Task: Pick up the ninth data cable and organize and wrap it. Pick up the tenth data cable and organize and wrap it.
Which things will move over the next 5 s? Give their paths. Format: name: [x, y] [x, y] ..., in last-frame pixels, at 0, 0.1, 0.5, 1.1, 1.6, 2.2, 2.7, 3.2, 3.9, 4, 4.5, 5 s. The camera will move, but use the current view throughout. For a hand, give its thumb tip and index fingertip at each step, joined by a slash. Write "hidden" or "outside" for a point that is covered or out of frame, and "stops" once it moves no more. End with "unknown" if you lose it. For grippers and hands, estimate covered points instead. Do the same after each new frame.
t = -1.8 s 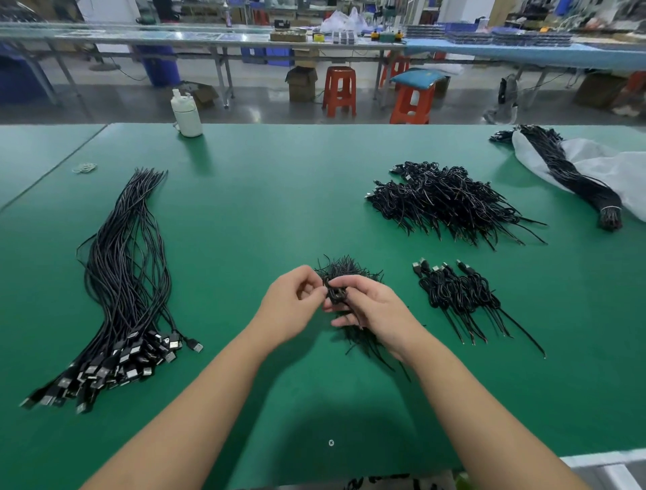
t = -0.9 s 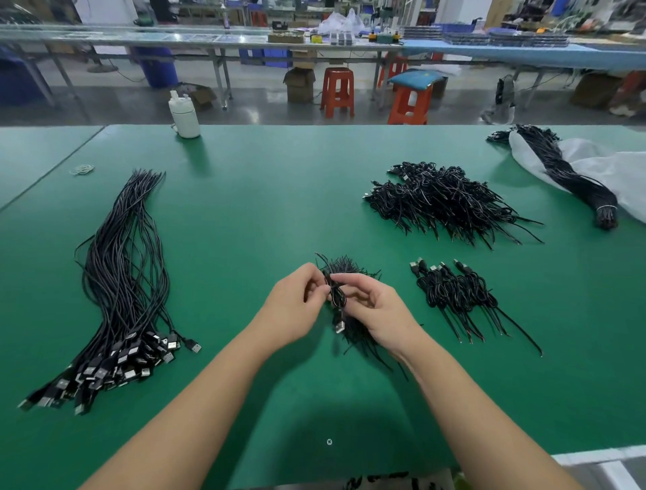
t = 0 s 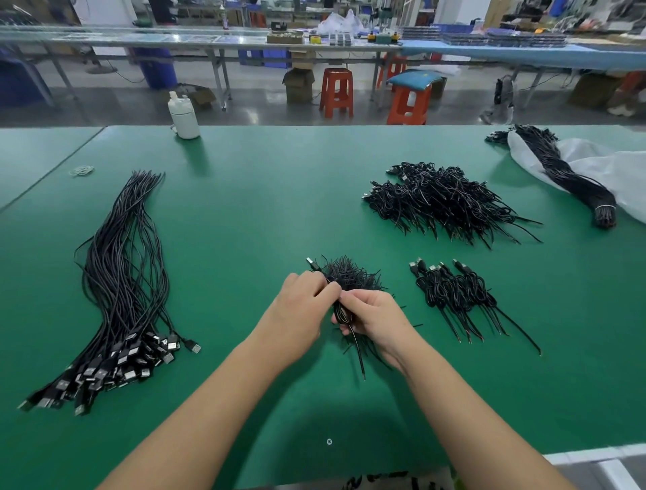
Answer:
black USB data cable: [341, 306] [342, 306] [342, 311] [439, 283] [435, 284] [423, 286] stops
black USB data cable: hidden hidden hidden hidden hidden hidden [162, 311] [184, 307] [242, 318] [248, 315] [291, 342] [319, 345]
left hand: [305, 310]/[326, 302] [310, 303]/[327, 301] [316, 303]/[331, 300] [265, 319]/[267, 310] [263, 324]/[266, 313] [260, 326]/[268, 315] [159, 326]/[175, 319] [214, 305]/[215, 306] [339, 278]/[329, 275] [335, 267]/[328, 264] [323, 257]/[349, 267] [313, 314]/[314, 345]
right hand: [335, 292]/[330, 306] [335, 291]/[330, 306] [338, 299]/[329, 311] [429, 271]/[429, 274] [450, 278]/[455, 271] [412, 304]/[406, 301] [416, 302]/[406, 304] [412, 300]/[404, 303] [376, 281]/[359, 289] [347, 280]/[329, 290] [327, 281]/[324, 304] [341, 274]/[346, 298]

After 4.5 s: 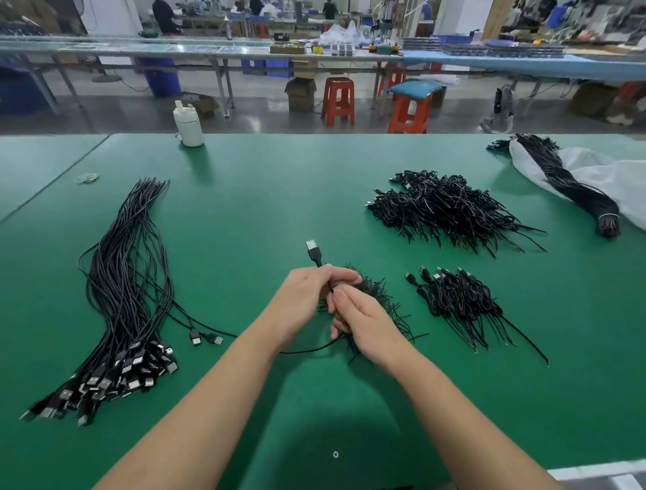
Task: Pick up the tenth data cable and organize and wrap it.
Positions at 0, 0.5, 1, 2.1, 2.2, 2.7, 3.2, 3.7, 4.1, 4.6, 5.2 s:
black USB data cable: [298, 352] [326, 356] [310, 338] [314, 305] [311, 297] [304, 299] [308, 306] [310, 308] [316, 312] [324, 308] [323, 307]
left hand: [331, 266]/[356, 276] [320, 324]/[320, 355] [286, 254]/[302, 263] [307, 302]/[310, 323] [301, 287]/[308, 305] [302, 267]/[316, 283] [320, 282]/[328, 298] [325, 288]/[338, 310] [330, 295]/[341, 317] [310, 290]/[318, 311] [332, 300]/[323, 306]
right hand: [334, 290]/[331, 314] [348, 283]/[353, 307] [317, 319]/[323, 338] [326, 288]/[325, 301] [322, 292]/[323, 303] [307, 320]/[302, 342] [297, 329]/[309, 289] [299, 325]/[303, 295] [304, 330]/[311, 309] [309, 328]/[317, 299] [325, 315]/[308, 303]

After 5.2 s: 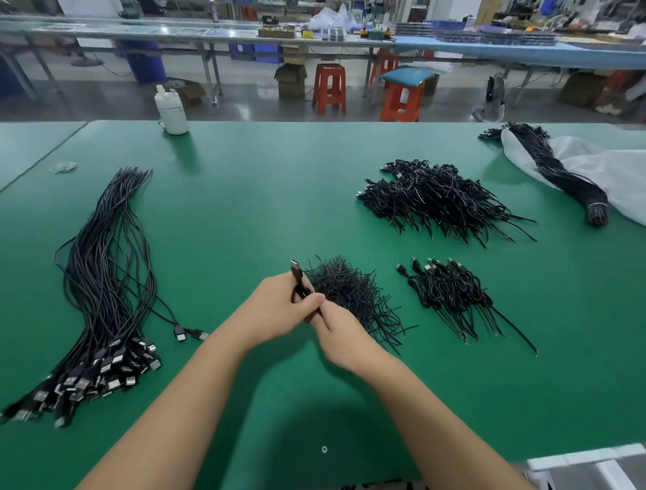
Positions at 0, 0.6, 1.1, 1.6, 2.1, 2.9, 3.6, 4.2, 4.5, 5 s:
black USB data cable: [311, 301] [316, 302] [352, 299] [370, 301] [362, 301] [347, 306] [335, 301] [340, 314] [333, 311] [332, 314]
black twist tie: hidden hidden hidden hidden [324, 307] [322, 330] [326, 298] [336, 306] [334, 306] hidden
left hand: [320, 294]/[310, 300] [320, 296]/[317, 303] [329, 307]/[327, 299] [326, 314]/[323, 319] [322, 306]/[318, 314] [316, 339]/[315, 345] [310, 302]/[312, 299] [323, 298]/[333, 303] [325, 302]/[332, 307] [341, 296]/[327, 316]
right hand: [313, 309]/[296, 296] [317, 314]/[313, 325] [355, 292]/[354, 311] [366, 299]/[362, 315] [359, 307]/[353, 322] [342, 300]/[327, 312] [332, 301]/[322, 314] [336, 313]/[337, 325] stops

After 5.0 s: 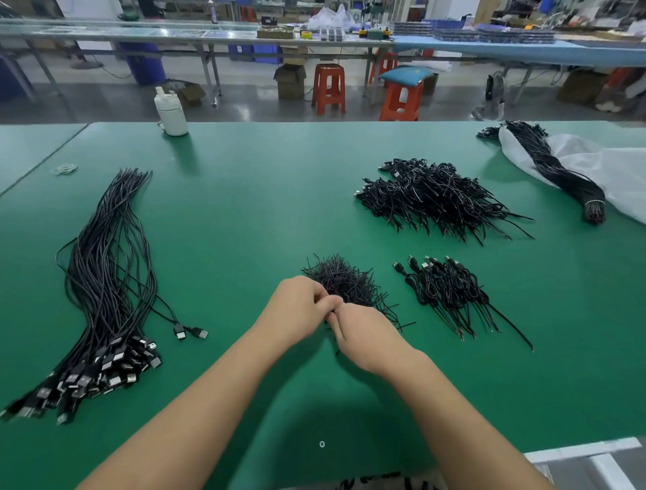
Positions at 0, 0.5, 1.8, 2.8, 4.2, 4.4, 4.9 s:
black USB data cable: [329, 311] [332, 309] [335, 293] [342, 297] [341, 303] [341, 301] [435, 274]
black twist tie: hidden hidden [332, 284] [334, 288] [342, 287] [344, 290] hidden
left hand: [337, 293]/[324, 313] [325, 297]/[329, 300] [326, 284]/[321, 288] [328, 291]/[325, 296] [317, 298]/[330, 298] [316, 298]/[328, 296] [261, 311]/[260, 305]
right hand: [328, 310]/[335, 322] [328, 313]/[332, 327] [335, 283]/[332, 278] [339, 287]/[331, 284] [341, 285]/[335, 301] [342, 291]/[333, 303] [432, 266]/[429, 272]

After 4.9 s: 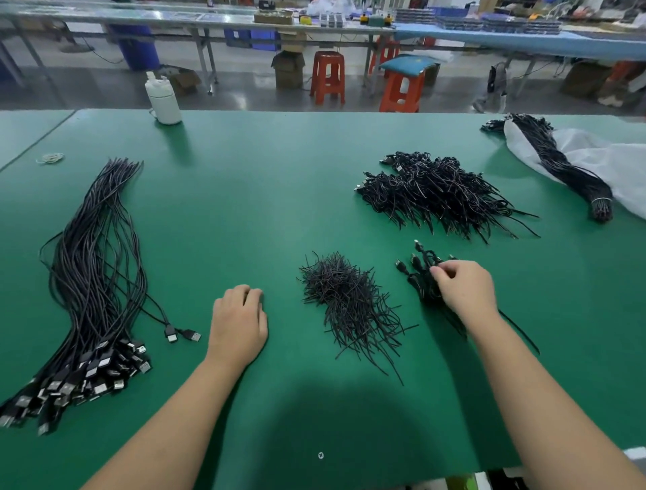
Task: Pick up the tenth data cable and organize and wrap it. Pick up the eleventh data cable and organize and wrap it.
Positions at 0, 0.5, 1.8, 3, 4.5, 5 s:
black USB data cable: hidden hidden [161, 287] [293, 315] [269, 288] [275, 294]
left hand: [257, 313]/[256, 306] [254, 318]/[255, 309] [225, 296]/[220, 297] [255, 219]/[289, 223] [253, 238]/[272, 245] [280, 277]/[298, 288]
right hand: [437, 266]/[433, 273] [394, 291]/[394, 290] [405, 285]/[394, 295] [298, 315]/[301, 341] [290, 298]/[294, 321] [298, 285]/[295, 307]

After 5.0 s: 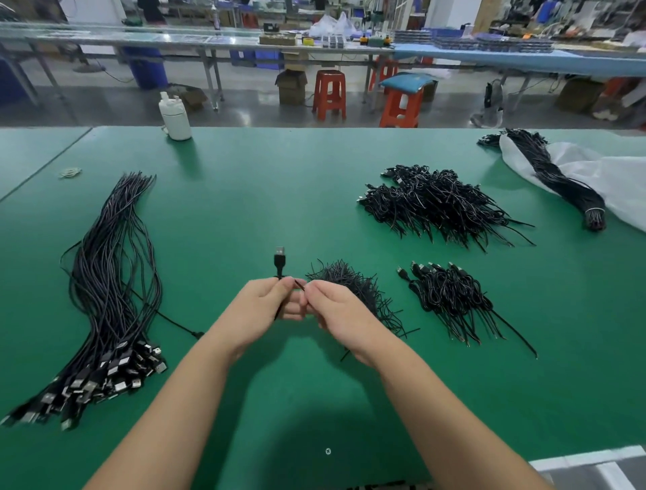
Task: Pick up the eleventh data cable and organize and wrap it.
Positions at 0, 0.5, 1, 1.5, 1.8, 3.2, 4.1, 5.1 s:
black USB data cable: [286, 296] [290, 297] [312, 311] [323, 328] [326, 319] [346, 318] [346, 317] [330, 314]
black twist tie: hidden hidden hidden hidden hidden [311, 302] [334, 315] [329, 311]
left hand: [290, 281]/[307, 292] [293, 266]/[307, 275] [330, 288]/[346, 306] [325, 303]/[335, 325] [323, 305]/[318, 326] [309, 301]/[306, 306] [304, 318]/[315, 317] [325, 301]/[329, 307]
right hand: [307, 287]/[305, 307] [291, 314]/[295, 339] [299, 330]/[308, 313] [310, 339]/[329, 335] [328, 326]/[339, 330] [347, 317]/[356, 339] [340, 313]/[328, 321] [329, 318]/[335, 330]

